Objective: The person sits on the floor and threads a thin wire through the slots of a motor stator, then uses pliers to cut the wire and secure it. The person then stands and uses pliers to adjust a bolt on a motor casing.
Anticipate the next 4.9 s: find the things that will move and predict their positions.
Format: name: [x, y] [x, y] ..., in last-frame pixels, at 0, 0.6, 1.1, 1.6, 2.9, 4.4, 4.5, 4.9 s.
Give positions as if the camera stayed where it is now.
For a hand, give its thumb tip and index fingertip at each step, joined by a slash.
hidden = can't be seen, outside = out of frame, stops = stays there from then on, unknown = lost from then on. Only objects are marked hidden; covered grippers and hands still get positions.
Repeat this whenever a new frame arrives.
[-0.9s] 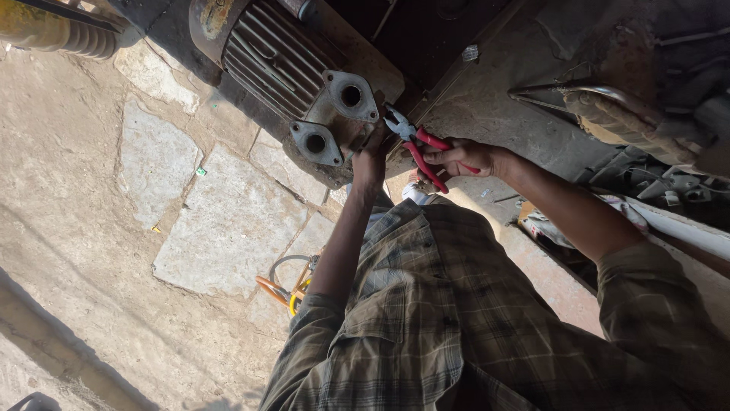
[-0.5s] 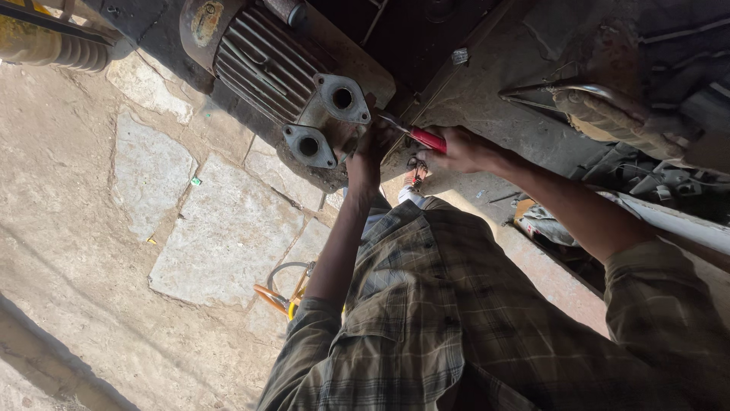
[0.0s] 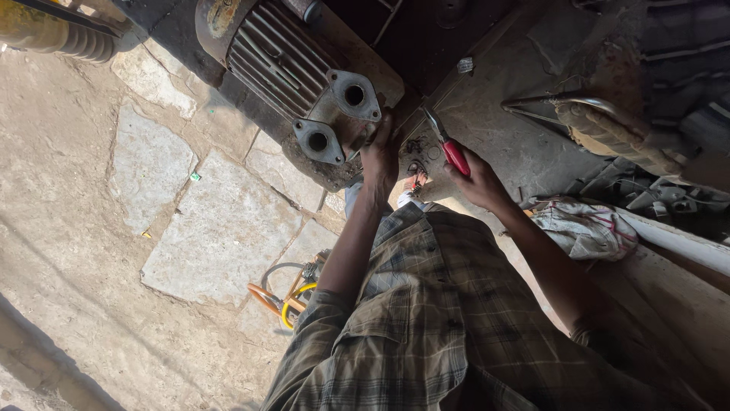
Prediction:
red-handled pliers: [448, 145] [443, 156] [419, 148] [417, 139] [423, 126] outside outside outside
hollow metal cylinder: [449, 13] [449, 13] [449, 13] [449, 13] [449, 13] outside outside outside
left hand: [386, 121]/[387, 112] [385, 118]/[389, 108] [386, 135]/[390, 126] [390, 144]/[387, 123] [387, 105]/[396, 96] [382, 92]/[390, 80] [382, 94]/[387, 83] [385, 94]/[380, 88]
right hand: [444, 168]/[449, 142] [446, 180]/[445, 158] [431, 164]/[422, 150] [433, 162]/[430, 119] [425, 148]/[428, 133] [454, 6]/outside outside [425, 9]/outside

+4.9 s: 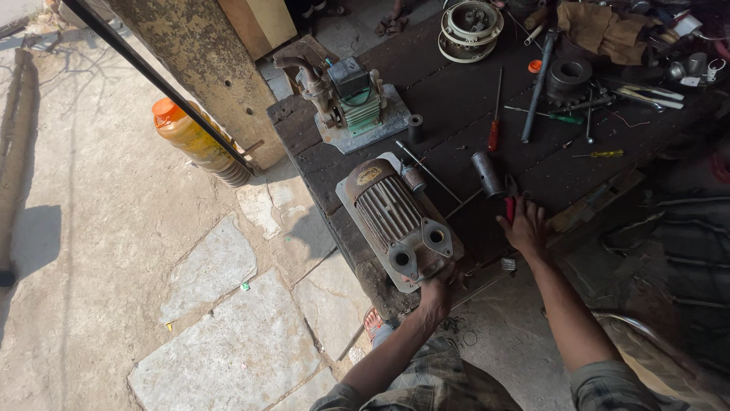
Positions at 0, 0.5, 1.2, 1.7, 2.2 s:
left hand: [454, 260]/[448, 255] [447, 260]/[455, 255] [418, 284]/[421, 276] [408, 286]/[417, 275] [398, 283]/[421, 285]
right hand: [492, 213]/[518, 184] [450, 262]/[448, 264] [449, 267]/[455, 262] [443, 267]/[451, 263] [447, 274]/[452, 268]

